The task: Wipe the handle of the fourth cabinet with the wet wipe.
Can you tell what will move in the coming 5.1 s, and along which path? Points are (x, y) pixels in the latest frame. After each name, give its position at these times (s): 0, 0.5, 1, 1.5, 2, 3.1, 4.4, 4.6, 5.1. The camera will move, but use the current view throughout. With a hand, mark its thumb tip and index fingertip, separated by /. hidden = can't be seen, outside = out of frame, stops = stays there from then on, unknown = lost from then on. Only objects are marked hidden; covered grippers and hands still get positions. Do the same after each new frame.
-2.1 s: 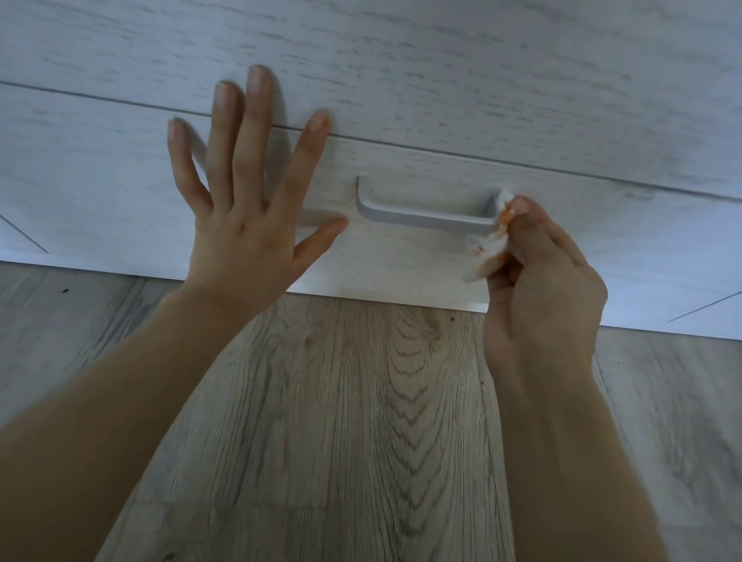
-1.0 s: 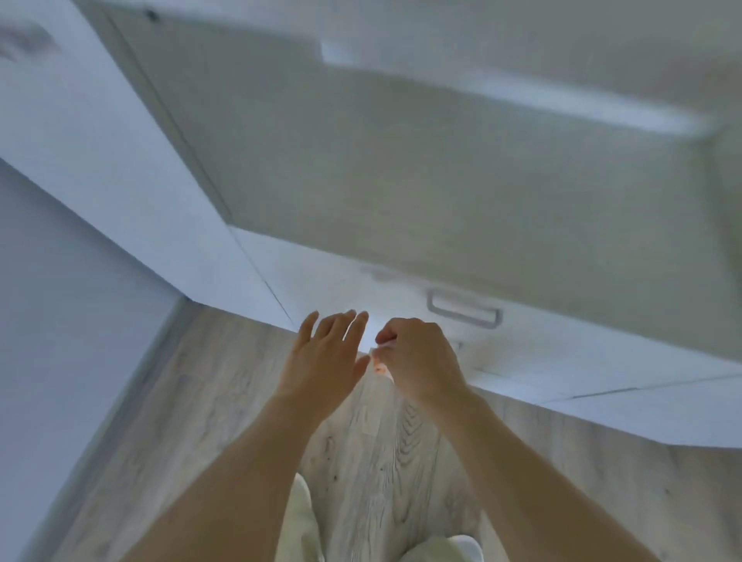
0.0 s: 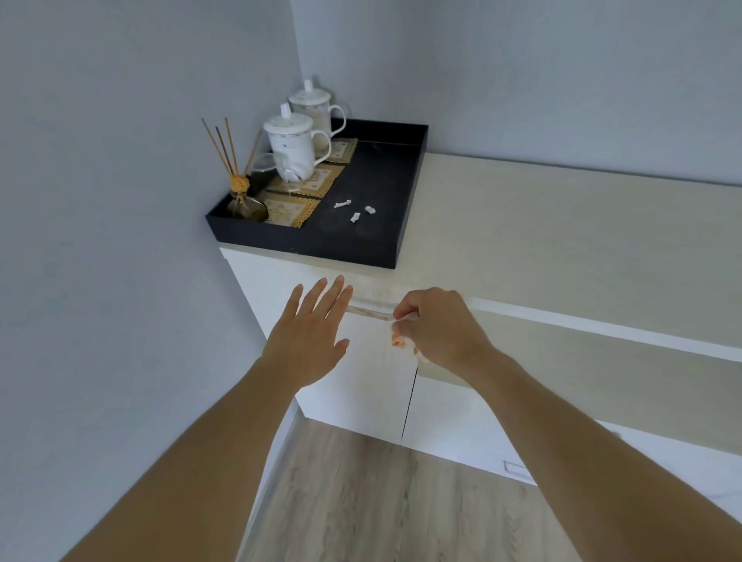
stained white wet wipe: (402, 338) (383, 327) (360, 332) (356, 345) (371, 338) (390, 324) (388, 329) (383, 326) (385, 337)
left hand: (354, 330)/(349, 278) (334, 335)/(338, 290) (317, 328)/(339, 294) (332, 304)/(336, 276) (337, 305)/(338, 282) stops
right hand: (398, 317)/(394, 314) (378, 311)/(373, 307) (366, 313)/(361, 310) (364, 325)/(365, 322) (384, 328)/(389, 325) (396, 312)/(401, 306) (394, 322)/(400, 314) (386, 319)/(396, 313) (392, 326)/(398, 325)

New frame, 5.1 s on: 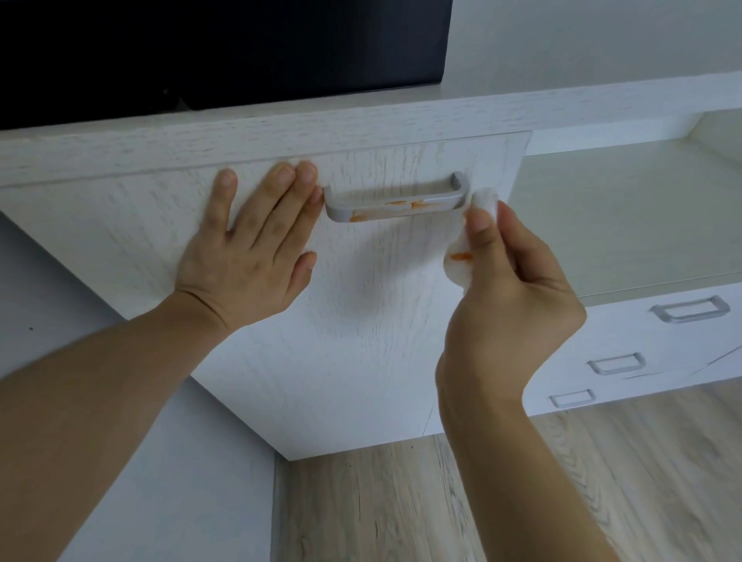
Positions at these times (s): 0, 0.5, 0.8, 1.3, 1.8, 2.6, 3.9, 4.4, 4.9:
stained white wet wipe: (466, 241) (417, 240) (445, 234) (395, 235) (389, 247) (352, 255) (374, 223) (383, 209) (336, 230)
left hand: (311, 239)/(307, 176) (312, 241)/(311, 178) (311, 242)/(309, 177) (311, 243)/(312, 177) (314, 244)/(312, 178) (315, 246)/(314, 180) (293, 241)/(299, 175) stops
right hand: (477, 211)/(497, 198) (416, 219)/(427, 205) (451, 203)/(459, 190) (400, 212)/(410, 184) (404, 218)/(417, 197) (367, 229)/(377, 210) (358, 216)/(379, 191) (367, 200)/(387, 174) (337, 218)/(361, 181)

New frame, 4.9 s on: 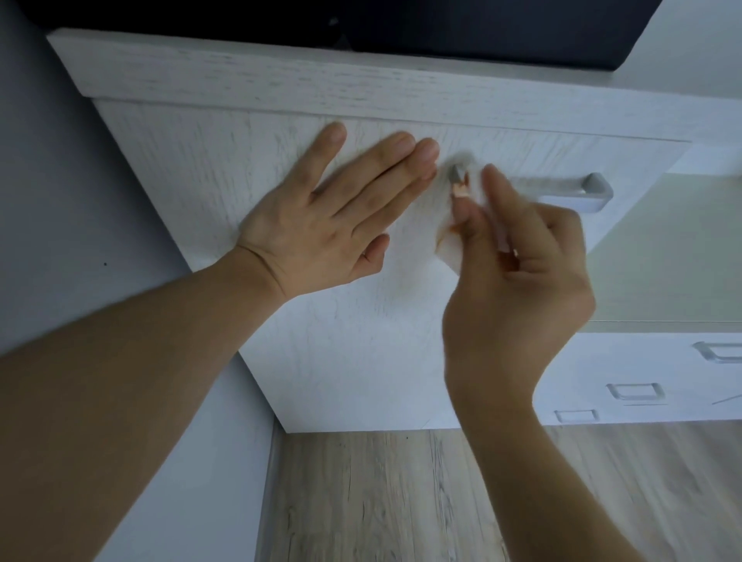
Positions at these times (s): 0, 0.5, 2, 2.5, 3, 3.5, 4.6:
stained white wet wipe: (464, 214) (498, 210) (598, 198) (495, 213) (545, 184) hidden hidden
left hand: (384, 219)/(426, 149) (385, 220)/(427, 149) (381, 219)/(419, 149) (377, 218)/(418, 147) (376, 260)/(416, 175) unknown
right hand: (471, 202)/(508, 165) (499, 194)/(549, 168) (616, 171)/(608, 169) (486, 209)/(512, 181) (535, 158)/(526, 149) unknown

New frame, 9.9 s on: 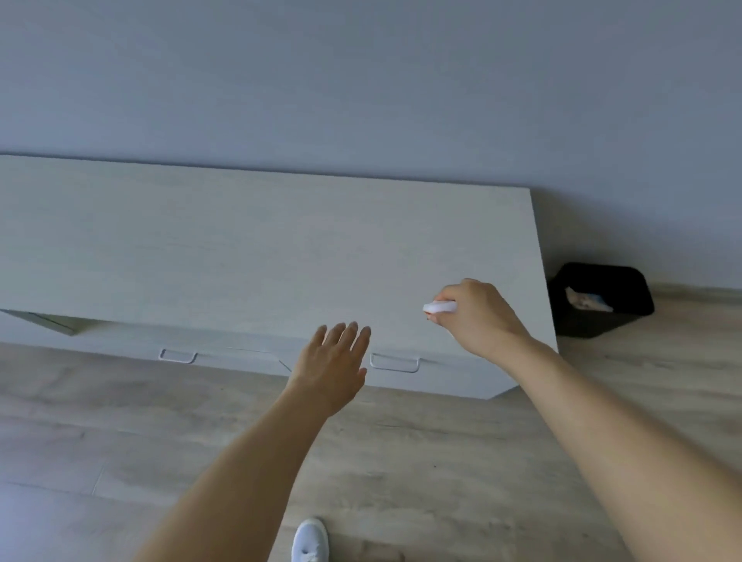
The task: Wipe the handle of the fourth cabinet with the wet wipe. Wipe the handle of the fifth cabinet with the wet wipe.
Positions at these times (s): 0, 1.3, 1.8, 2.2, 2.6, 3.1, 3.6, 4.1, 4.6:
stained white wet wipe: (438, 308) (425, 371) (428, 373) (422, 369) (420, 374) (416, 377) (417, 371) stops
left hand: (367, 360)/(366, 315) (389, 355)/(364, 339) stops
right hand: (434, 308)/(435, 311) (417, 364)/(415, 362) (423, 366)/(425, 360) (424, 363)/(422, 360) (424, 368)/(420, 368) (422, 371)/(415, 373) (417, 374)/(424, 364) (421, 368)/(421, 363) (424, 365)/(419, 365)

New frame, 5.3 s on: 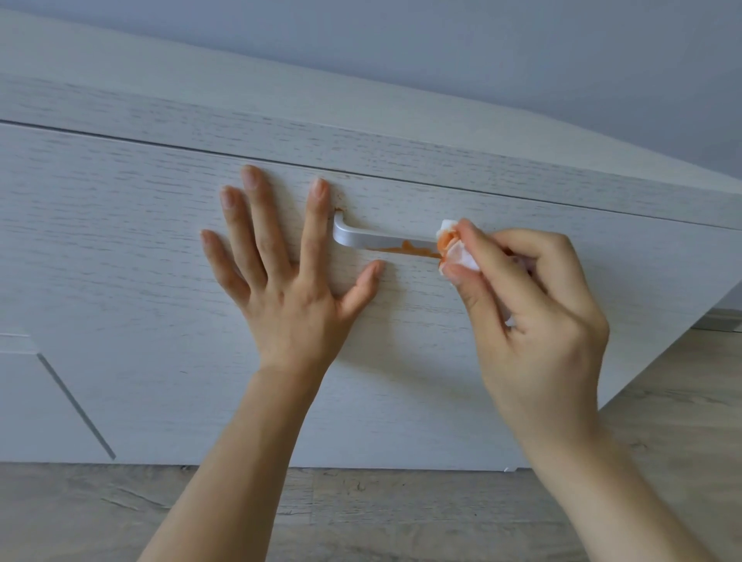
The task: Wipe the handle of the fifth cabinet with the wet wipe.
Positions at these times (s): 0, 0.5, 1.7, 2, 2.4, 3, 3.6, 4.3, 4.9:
stained white wet wipe: (457, 249) (455, 244) (443, 237) (446, 237) (412, 238) (392, 235) (399, 234) (387, 231) (377, 222)
left hand: (376, 245)/(307, 174) (375, 244)/(304, 174) (376, 246)/(311, 175) (375, 247)/(313, 178) (372, 250)/(315, 187) (356, 270)/(317, 219) (343, 261)/(313, 214) stops
right hand: (469, 253)/(475, 222) (471, 233)/(467, 224) (456, 236)/(461, 215) (454, 242)/(458, 210) (419, 239)/(423, 214) (403, 240)/(406, 218) (401, 232)/(402, 216) (391, 239)/(388, 213) (380, 227)/(385, 195)

